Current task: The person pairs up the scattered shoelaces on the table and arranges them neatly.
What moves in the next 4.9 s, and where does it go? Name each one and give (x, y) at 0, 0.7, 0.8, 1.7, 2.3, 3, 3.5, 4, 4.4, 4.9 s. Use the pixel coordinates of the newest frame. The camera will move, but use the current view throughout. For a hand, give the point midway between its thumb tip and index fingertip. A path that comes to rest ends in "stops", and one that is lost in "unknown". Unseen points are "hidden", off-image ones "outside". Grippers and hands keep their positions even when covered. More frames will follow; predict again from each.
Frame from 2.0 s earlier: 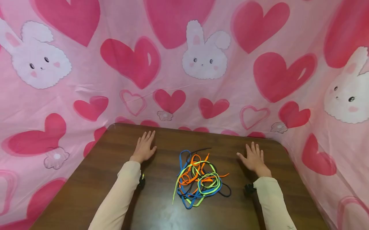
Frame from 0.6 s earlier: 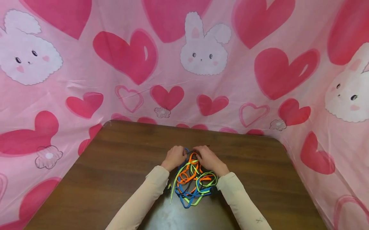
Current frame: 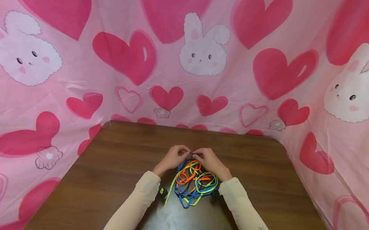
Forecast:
black shoelace: (191, 154) (198, 155) (198, 154) (201, 155) (203, 156) (200, 155) (199, 151) (199, 149) (197, 149) (195, 146)
left hand: (190, 155) (190, 161) (189, 161) (181, 159) (174, 160) (167, 158) (163, 152) (158, 151) (150, 149) (144, 144)
right hand: (192, 157) (205, 155) (207, 155) (223, 156) (235, 158) (241, 156) (242, 156) (247, 153) (249, 154) (252, 154)

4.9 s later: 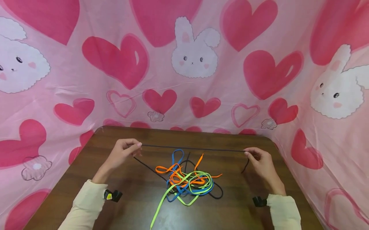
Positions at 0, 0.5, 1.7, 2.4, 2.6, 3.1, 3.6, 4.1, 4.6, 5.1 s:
black shoelace: (190, 148) (191, 147) (192, 145) (192, 144) (192, 145) (191, 148) (189, 151) (186, 154) (183, 153) (181, 151)
left hand: (139, 148) (135, 147) (124, 143) (118, 139) (115, 139) (110, 142) (105, 146) (99, 146) (98, 145) (96, 143)
right hand: (246, 153) (251, 151) (262, 147) (268, 147) (270, 148) (274, 152) (275, 157) (273, 161) (270, 159) (264, 154)

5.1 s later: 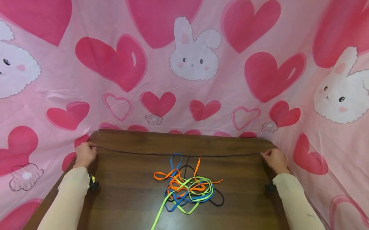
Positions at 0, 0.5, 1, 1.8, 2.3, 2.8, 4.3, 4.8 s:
black shoelace: (216, 197) (216, 197) (216, 197) (216, 197) (216, 197) (216, 197) (188, 169) (192, 163)
left hand: (91, 147) (97, 146) (98, 147) (102, 142) (151, 148) (180, 164) (188, 177) (182, 165)
right hand: (265, 157) (267, 154) (266, 157) (261, 152) (230, 146) (195, 163) (189, 170) (201, 167)

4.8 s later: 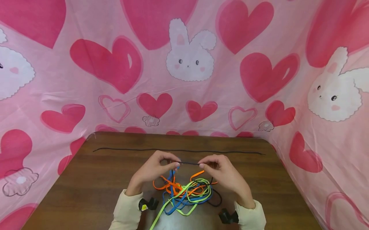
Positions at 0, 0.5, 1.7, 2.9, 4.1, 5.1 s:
black shoelace: (190, 164) (199, 160) (197, 147) (190, 138) (187, 142) (186, 152)
left hand: (180, 166) (177, 170) (155, 148) (121, 134) (103, 140) (95, 151)
right hand: (199, 167) (224, 158) (244, 151) (259, 144) (271, 146) (275, 155)

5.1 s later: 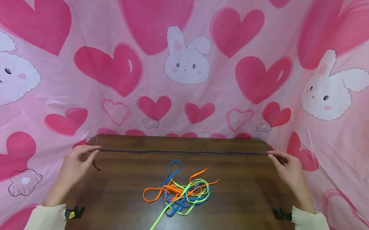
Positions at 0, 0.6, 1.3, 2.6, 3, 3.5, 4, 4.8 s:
black shoelace: (184, 153) (182, 158) (179, 160) (177, 157) (178, 158) (178, 156) stops
left hand: (96, 152) (91, 154) (81, 156) (90, 154) (92, 160) (92, 157) (93, 156) (92, 154)
right hand: (270, 155) (274, 160) (273, 162) (265, 157) (264, 162) (263, 161) (264, 158) (264, 157)

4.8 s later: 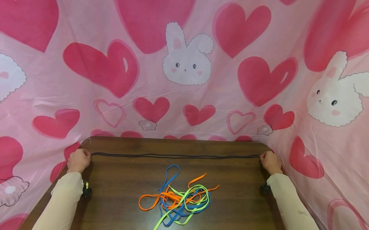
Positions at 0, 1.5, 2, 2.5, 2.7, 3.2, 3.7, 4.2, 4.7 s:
blue shoelace: (168, 185) (168, 185) (168, 185) (168, 182) (169, 182) (174, 179) (181, 179) (180, 170) (180, 165)
left hand: (85, 158) (162, 177) (166, 183) (168, 184) (168, 185) (170, 187) (180, 181) (173, 173) (164, 167)
right hand: (266, 161) (188, 176) (190, 188) (188, 195) (188, 195) (182, 187) (179, 183) (187, 179) (197, 173)

